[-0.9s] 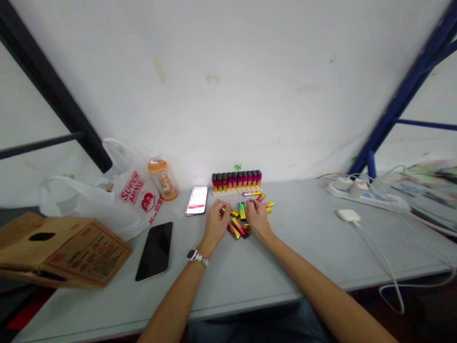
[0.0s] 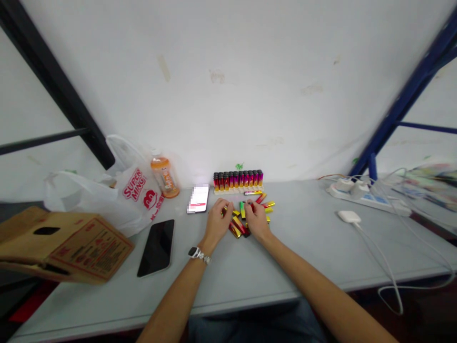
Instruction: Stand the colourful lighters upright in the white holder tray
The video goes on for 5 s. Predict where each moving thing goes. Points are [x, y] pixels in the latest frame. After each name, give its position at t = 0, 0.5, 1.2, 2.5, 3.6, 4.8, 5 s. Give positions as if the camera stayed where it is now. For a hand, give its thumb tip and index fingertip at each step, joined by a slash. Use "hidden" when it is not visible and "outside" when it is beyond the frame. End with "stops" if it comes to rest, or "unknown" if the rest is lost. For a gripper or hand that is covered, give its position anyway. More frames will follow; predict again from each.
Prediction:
red and gold lighter: [253, 207] [250, 203] [234, 182] hidden hidden hidden hidden
red and gold lighter: [261, 198] [261, 198] hidden [253, 196] [244, 199] [248, 203] [248, 203]
right hand: [244, 204]/[246, 213] [240, 200]/[242, 205] [231, 181]/[231, 179] [256, 201]/[253, 198] [236, 196]/[236, 201] [241, 202]/[239, 209] [241, 202]/[240, 209]

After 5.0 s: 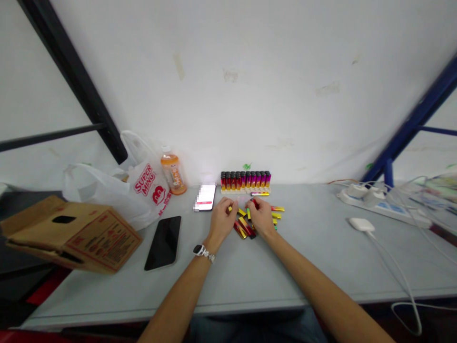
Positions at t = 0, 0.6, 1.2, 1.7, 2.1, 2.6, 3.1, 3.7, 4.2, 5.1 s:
red and gold lighter: [256, 204] [254, 195] [242, 182] [243, 183] hidden hidden hidden hidden hidden hidden
red and gold lighter: [277, 209] [277, 209] hidden hidden hidden [269, 205] [257, 192] [251, 193] [255, 200] [257, 201]
green and gold lighter: [229, 210] [228, 209] [227, 210] [227, 209] [230, 211] [246, 205] [238, 204] [230, 205] stops
left hand: [237, 202]/[236, 212] [236, 202]/[236, 211] [234, 202]/[235, 211] [235, 201]/[234, 212] [237, 203]/[236, 213] [253, 200]/[251, 208] [243, 196]/[244, 201] [236, 196]/[237, 202] [238, 198]/[240, 204] [240, 199]/[241, 205]
right hand: [249, 202]/[247, 209] [244, 193]/[246, 194] [242, 179]/[243, 178] [244, 180]/[244, 179] [256, 189]/[249, 179] [270, 207]/[271, 206] [253, 196]/[258, 195] [245, 193]/[250, 192] [256, 190]/[252, 206] [259, 191]/[253, 209]

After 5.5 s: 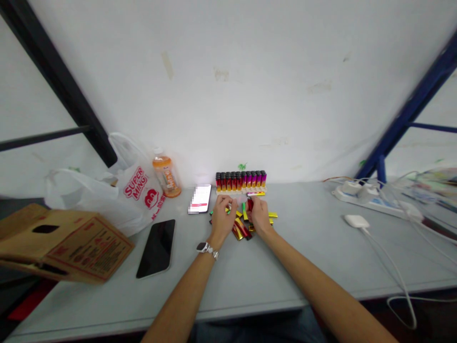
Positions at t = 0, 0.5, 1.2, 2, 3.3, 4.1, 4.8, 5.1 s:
red and gold lighter: [250, 204] [252, 196] [246, 182] [244, 181] hidden hidden hidden hidden
red and gold lighter: [244, 229] [244, 229] [244, 229] [244, 229] [246, 201] [241, 206] [239, 209] [236, 209]
left hand: [235, 200]/[236, 207] [237, 200]/[237, 208] [236, 199]/[238, 208] [230, 198]/[232, 205] [242, 213]/[246, 199] [238, 198]/[244, 209] [237, 195]/[242, 216] [233, 195]/[241, 216]
right hand: [251, 195]/[248, 210] [251, 186]/[252, 188] [244, 180]/[243, 177] [245, 179]/[243, 177] [249, 193]/[249, 203] [253, 193]/[252, 211] [250, 197]/[250, 215] [251, 197]/[251, 215]

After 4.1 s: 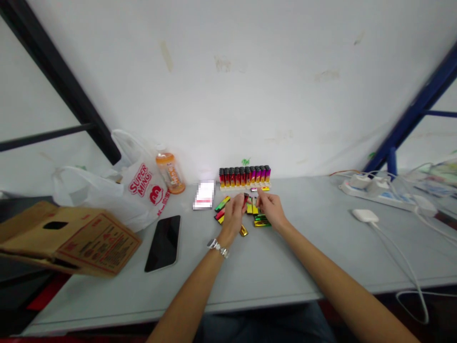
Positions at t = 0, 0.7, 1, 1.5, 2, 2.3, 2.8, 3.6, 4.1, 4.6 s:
red and gold lighter: [245, 201] [243, 204] [240, 205] [244, 207] [243, 204] [259, 182] [254, 175] [253, 175] [253, 176] hidden
red and gold lighter: [243, 231] [243, 231] [243, 231] [243, 231] [243, 231] [243, 231] [243, 231] [243, 231] [243, 219] [230, 200]
left hand: [243, 193]/[249, 205] [242, 190]/[246, 211] [237, 190]/[246, 211] [243, 193]/[247, 212] [237, 193]/[249, 205] [241, 197]/[242, 199] [232, 200]/[233, 202] [236, 224]/[242, 216] [237, 223]/[240, 217] [242, 202]/[238, 201]
right hand: [258, 187]/[257, 207] [254, 192]/[255, 210] [255, 192]/[255, 210] [254, 193]/[254, 210] [246, 199]/[247, 199] [260, 180]/[261, 178] [255, 175]/[252, 174] [254, 174]/[250, 173] [255, 177]/[250, 172] [256, 186]/[253, 175]

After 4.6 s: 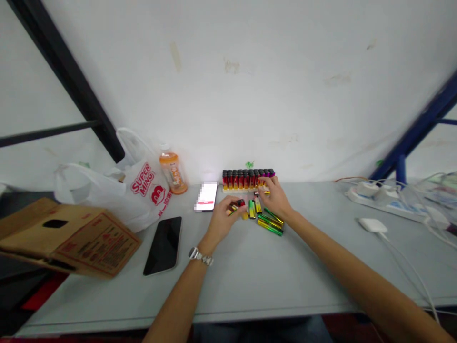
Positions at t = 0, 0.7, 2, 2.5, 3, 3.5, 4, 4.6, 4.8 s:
red and gold lighter: [236, 206] [244, 214] [243, 215] [252, 218] [278, 192] [270, 180] [266, 178] [263, 181] hidden
left hand: [247, 207]/[242, 205] [237, 196]/[245, 217] [238, 201]/[242, 217] [238, 195]/[250, 217] [254, 190]/[257, 198] [252, 196]/[255, 206] [244, 193]/[248, 205] [225, 211]/[226, 212] [228, 213]/[225, 214]
right hand: [260, 190]/[258, 179] [256, 202]/[253, 202] [256, 207]/[252, 207] [252, 207]/[250, 203] [269, 188]/[268, 186] [266, 177]/[264, 176] [263, 178]/[259, 176] [265, 183]/[262, 173] [262, 189]/[259, 182]

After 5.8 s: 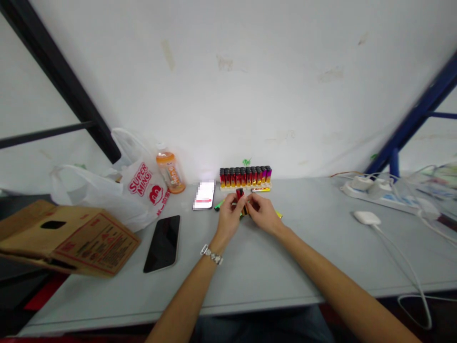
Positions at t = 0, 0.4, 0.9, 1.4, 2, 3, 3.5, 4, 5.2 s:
red and gold lighter: [240, 195] [238, 206] [235, 206] [235, 207] [237, 209] [277, 179] [267, 175] [266, 176] hidden
left hand: [246, 196]/[244, 201] [248, 200]/[245, 213] [243, 203]/[238, 215] [244, 200]/[240, 217] [247, 203]/[241, 217] [237, 179]/[250, 192] [241, 198]/[240, 203] [239, 204]/[239, 209] [233, 200]/[235, 204]
right hand: [245, 202]/[246, 205] [250, 199]/[250, 204] [249, 201]/[250, 207] [248, 202]/[249, 207] [249, 202]/[248, 205] [274, 177]/[275, 175] [265, 173]/[265, 172] [266, 176]/[265, 171] [253, 192]/[254, 191]

